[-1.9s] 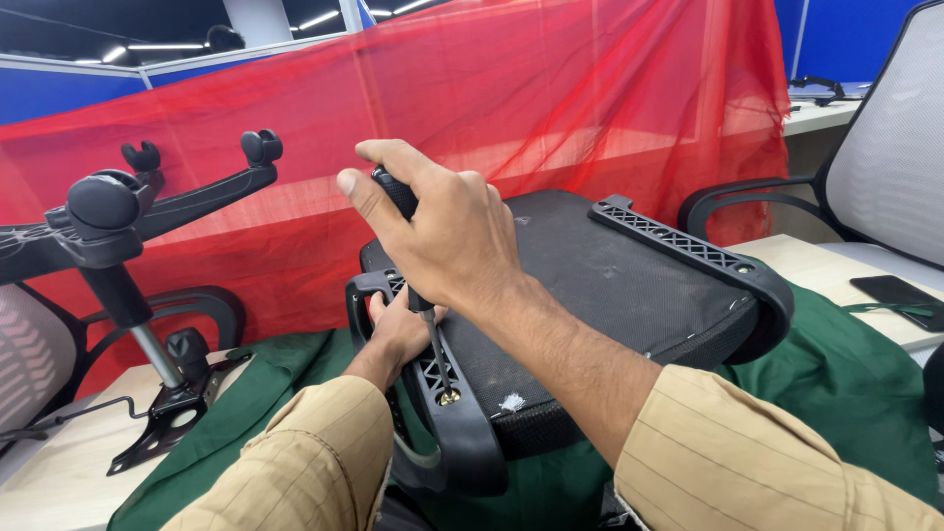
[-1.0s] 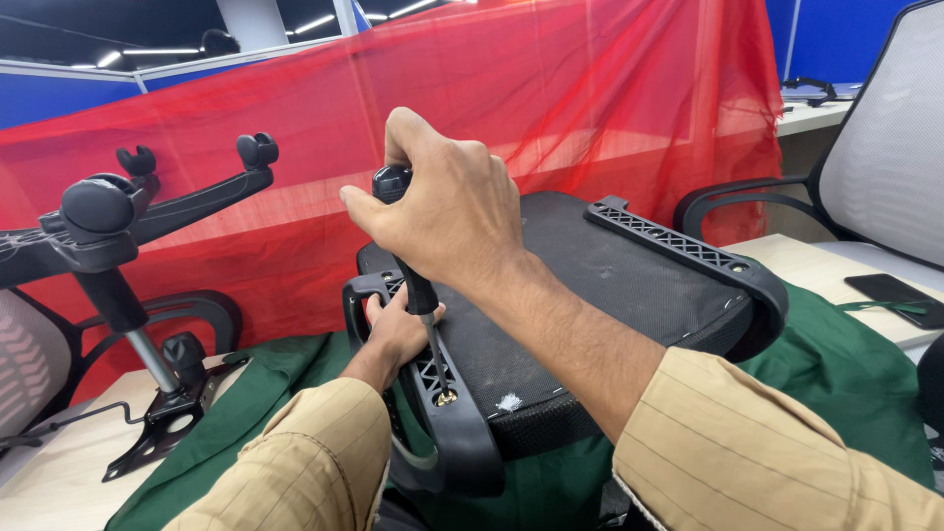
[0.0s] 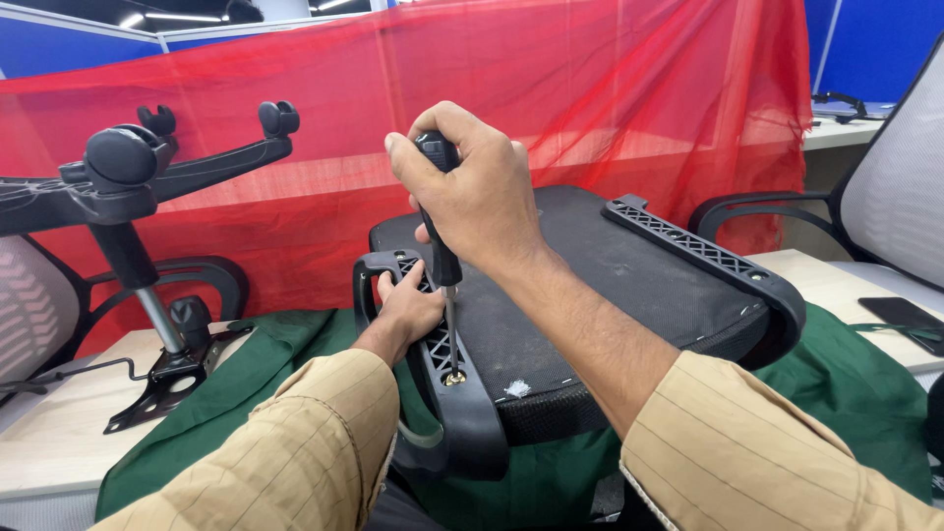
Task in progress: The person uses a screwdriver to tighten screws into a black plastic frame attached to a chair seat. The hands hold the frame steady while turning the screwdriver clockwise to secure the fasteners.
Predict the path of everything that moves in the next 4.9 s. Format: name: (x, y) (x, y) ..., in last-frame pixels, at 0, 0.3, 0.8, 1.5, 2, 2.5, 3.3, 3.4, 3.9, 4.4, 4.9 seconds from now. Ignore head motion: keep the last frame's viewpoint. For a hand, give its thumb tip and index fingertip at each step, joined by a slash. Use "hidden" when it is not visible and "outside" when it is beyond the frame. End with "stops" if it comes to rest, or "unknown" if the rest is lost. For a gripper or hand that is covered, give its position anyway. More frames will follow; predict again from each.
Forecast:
black-handled screwdriver: (443, 254) (437, 269) (437, 242) (446, 251) (420, 252) (432, 273) (433, 259) (433, 259) (435, 248) (437, 252) (444, 246)
left hand: (455, 287)/(419, 261) (456, 288)/(425, 257) (457, 288)/(420, 259) (457, 284)/(419, 262) (461, 288)/(450, 269) (455, 289)/(423, 258) (454, 289)/(428, 257) (456, 288)/(424, 257) stops
right hand: (388, 139)/(401, 152) (381, 134)/(389, 138) (407, 134)/(387, 118) (396, 145)/(427, 152) (365, 165)/(353, 129) (375, 162)/(399, 139) (368, 163)/(393, 145) (366, 162)/(398, 151) (388, 157)/(397, 134) (373, 147)/(404, 149) (401, 147)/(406, 138)

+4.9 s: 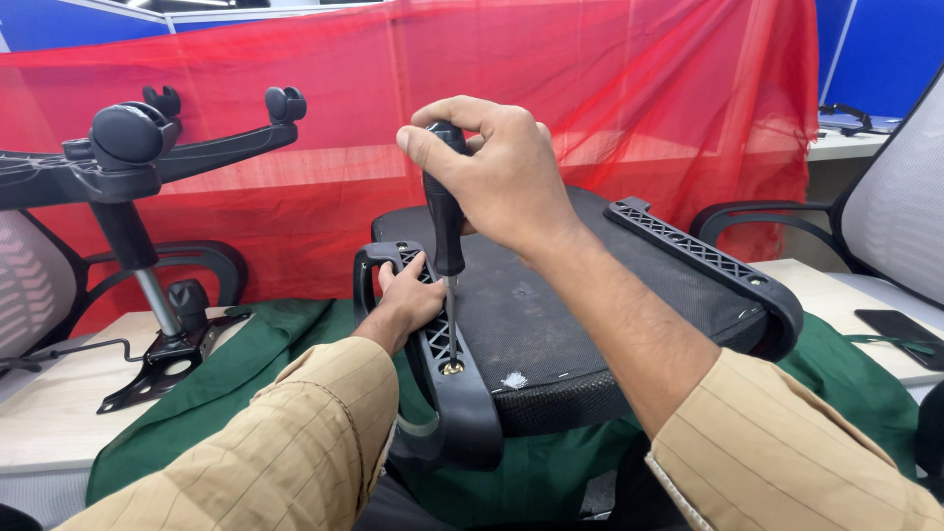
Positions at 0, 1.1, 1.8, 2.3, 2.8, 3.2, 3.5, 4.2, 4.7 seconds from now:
black-handled screwdriver: (447, 236) (451, 235) (436, 233) (439, 254) (446, 238) (439, 245) (450, 236) (439, 238) (434, 241)
left hand: (454, 277)/(420, 253) (451, 281)/(418, 254) (453, 281)/(430, 250) (454, 282)/(422, 252) (450, 280)/(419, 253) (454, 282)/(421, 253) (454, 276)/(420, 252) (454, 285)/(432, 251) (455, 285)/(440, 249)
right hand: (408, 134)/(413, 126) (406, 146)/(440, 143) (401, 132)/(390, 116) (383, 135)/(427, 159) (407, 147)/(425, 147) (379, 128)/(402, 142) (435, 126)/(398, 110) (417, 129)/(407, 106) (380, 142)/(390, 116)

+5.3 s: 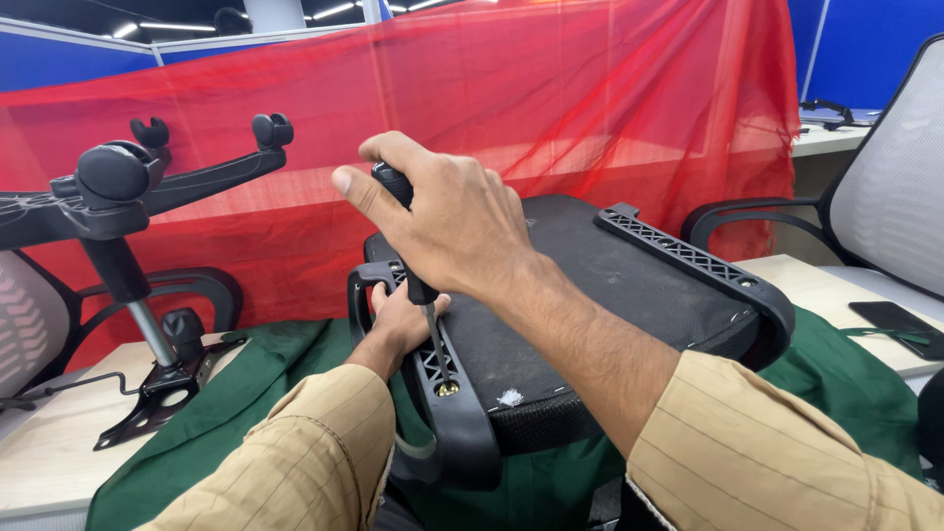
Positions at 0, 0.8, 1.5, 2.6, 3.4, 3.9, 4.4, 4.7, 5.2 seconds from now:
black-handled screwdriver: (417, 282) (432, 267) (430, 256) (439, 255) (445, 265) (419, 267) (423, 289) (428, 265) (427, 272)
left hand: (447, 300)/(441, 274) (449, 299)/(415, 270) (447, 297)/(422, 265) (446, 293)/(413, 270) (448, 296)/(412, 272) (447, 299)/(431, 264) (448, 300)/(417, 270) stops
right hand: (352, 182)/(375, 162) (375, 180)/(398, 157) (403, 163)/(379, 141) (419, 161)/(398, 143) (417, 145)/(397, 156) (377, 151)/(335, 146) (392, 138)/(365, 155) (388, 141)/(347, 179) (390, 148)/(362, 155)

